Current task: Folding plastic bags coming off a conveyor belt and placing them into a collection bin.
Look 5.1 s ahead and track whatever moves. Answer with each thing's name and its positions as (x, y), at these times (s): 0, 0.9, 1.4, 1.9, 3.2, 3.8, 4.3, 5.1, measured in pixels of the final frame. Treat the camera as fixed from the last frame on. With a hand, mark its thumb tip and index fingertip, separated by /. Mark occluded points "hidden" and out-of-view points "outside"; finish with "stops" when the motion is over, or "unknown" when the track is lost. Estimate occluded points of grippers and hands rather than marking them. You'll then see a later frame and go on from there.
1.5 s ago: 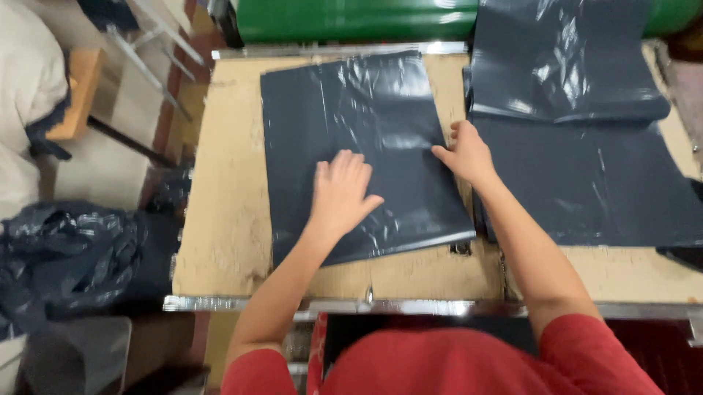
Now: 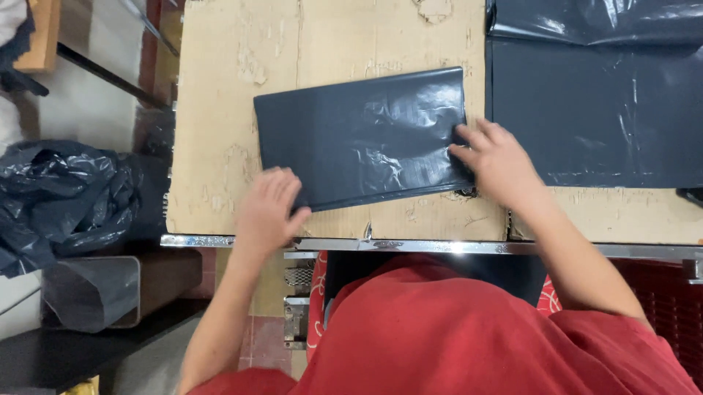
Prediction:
dark gray plastic bag bundle: (360, 138) (377, 149) (326, 153) stops
dark gray plastic bag bundle: (599, 82) (599, 82) (614, 68) (674, 65) (701, 275) (563, 83) (573, 62) (633, 125)
left hand: (305, 202)/(295, 176) (312, 148)/(309, 148) (493, 181)/(509, 145) (522, 188)/(535, 140) (464, 283)/(441, 281) (462, 94)/(456, 75) (538, 129)/(553, 82) (472, 116)/(495, 83)
right hand: (462, 161)/(446, 150) (444, 178)/(433, 178) (650, 94)/outside (680, 94)/(701, 94) outside (644, 35)/(659, 43) (631, 24)/(654, 33) (654, 179)/(658, 169)

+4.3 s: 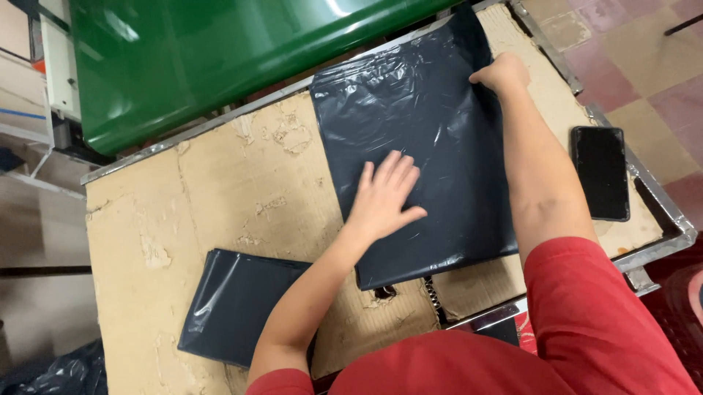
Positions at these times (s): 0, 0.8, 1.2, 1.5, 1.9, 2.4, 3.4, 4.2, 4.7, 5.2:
dark gray plastic bag bundle: (242, 307) (242, 307) (242, 307) (242, 307) (242, 307) (242, 307) (242, 307) (284, 300) (295, 341) (517, 299)
dark gray plastic bag bundle: (417, 154) (459, 197) (458, 205) (456, 200) (465, 203) (506, 212) (416, 253) (282, 288) (296, 329) (524, 272)
left hand: (424, 211)/(415, 170) (372, 211)/(378, 176) (397, 188)/(388, 169) (418, 235)/(399, 192) (425, 295)/(420, 286) (442, 193)/(431, 196) (346, 297)/(323, 277) (221, 283)/(208, 280) (263, 317)/(243, 296) (367, 327)/(356, 308)
right hand: (470, 79)/(492, 78) (546, 214)/(546, 203) (516, 165)/(497, 148) (471, 166)/(472, 137) (441, 289)/(436, 253) (554, 250)/(529, 251) (453, 253)/(468, 218) (319, 301)/(325, 282) (309, 336)/(304, 254) (600, 329)/(611, 315)

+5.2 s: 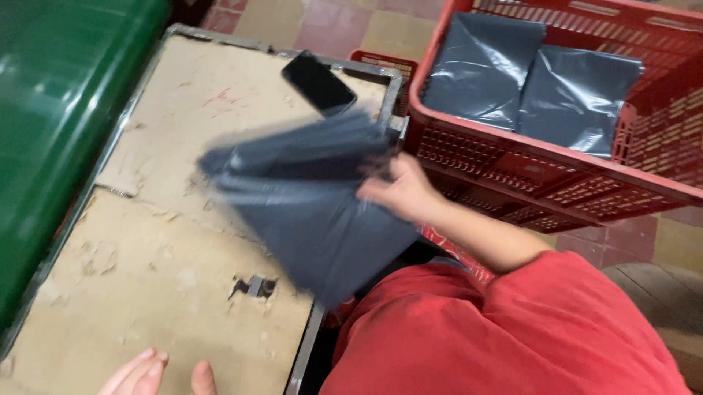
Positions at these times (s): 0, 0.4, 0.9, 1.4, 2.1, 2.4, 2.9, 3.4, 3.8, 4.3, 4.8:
dark gray plastic bag bundle: (313, 219) (515, 47) (491, 73) hidden hidden hidden hidden hidden hidden hidden hidden
dark gray plastic bag bundle: (313, 197) (518, 37) (490, 65) (472, 82) stops
left hand: (202, 349)/(161, 348) (192, 310)/(168, 306) (204, 305)/(183, 300) (206, 307)/(191, 300) (204, 311)/(194, 306) (204, 311)/(195, 306) (202, 312)/(194, 305) (200, 315)/(192, 308) (197, 315)/(191, 308) (188, 313)/(185, 305) (53, 294)/(47, 301)
right hand: (366, 188)/(363, 174) (533, 47)/(540, 39) (508, 68)/(518, 64) (429, 69)/(446, 24) (442, 64)/(457, 27) (442, 62)/(457, 25) (437, 60)/(455, 28) (435, 59)/(452, 25) (438, 62)/(454, 28) (397, 25)/(404, 16) (148, 156)/(154, 145)

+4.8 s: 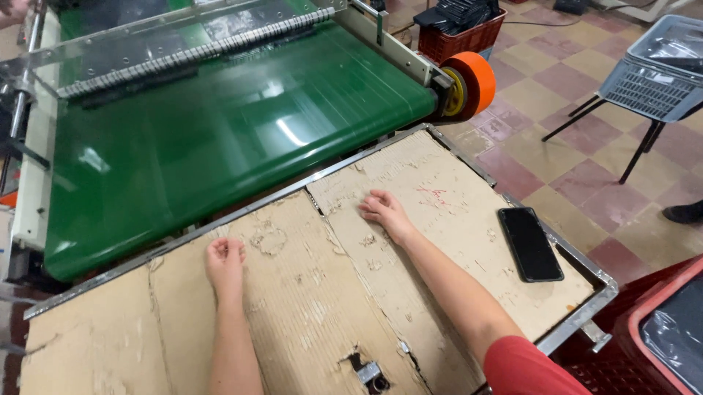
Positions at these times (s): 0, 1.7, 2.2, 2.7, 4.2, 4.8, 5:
dark gray plastic bag bundle: hidden outside (214, 377) (222, 344) (220, 349) (250, 392) outside
right hand: (369, 198)/(371, 191) outside (309, 325)/(308, 320) (309, 334)/(311, 295) (225, 267)/(247, 260) (351, 348)/(336, 359) (365, 390)/(330, 375)

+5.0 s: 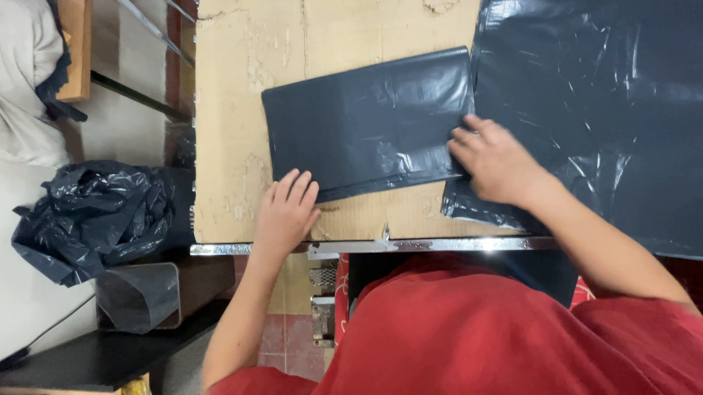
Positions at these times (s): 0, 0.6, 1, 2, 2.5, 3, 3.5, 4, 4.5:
dark gray plastic bag bundle: (368, 124) (374, 170) (357, 155) (336, 163) stops
dark gray plastic bag bundle: (593, 115) (593, 115) (593, 115) (653, 83) outside (650, 162) (560, 86) (575, 77) (622, 132)
left hand: (317, 205)/(314, 180) (325, 142)/(343, 177) (308, 150)/(294, 163) (488, 227)/(492, 165) (457, 253)/(431, 245) (469, 124)/(461, 127) (472, 94)/(463, 83) (508, 94)/(505, 75) (531, 127)/(556, 79)
right hand: (473, 171)/(449, 144) (403, 222)/(403, 230) (529, 170)/(523, 153) outside outside outside (685, 1)/(700, 1) outside outside

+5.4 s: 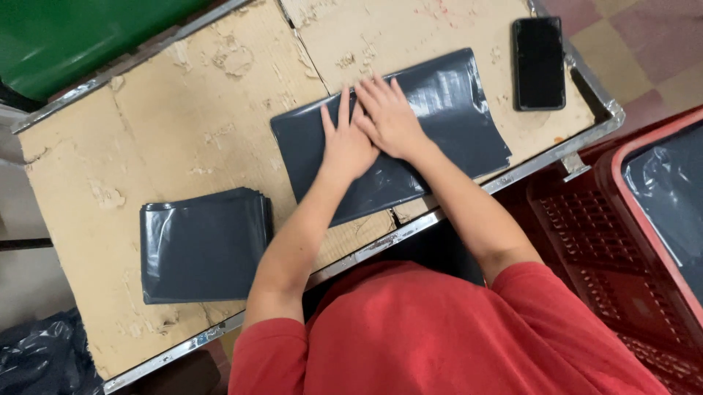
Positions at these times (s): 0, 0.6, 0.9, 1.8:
dark gray plastic bag bundle: (392, 134) (396, 140) (424, 140) (386, 139)
left hand: (383, 137)/(373, 96) (377, 230)/(368, 221) (377, 97)/(391, 142) (329, 178)/(313, 157)
right hand: (355, 117)/(355, 85) (386, 221)/(378, 202) (447, 196)/(444, 203) (410, 164)/(410, 139)

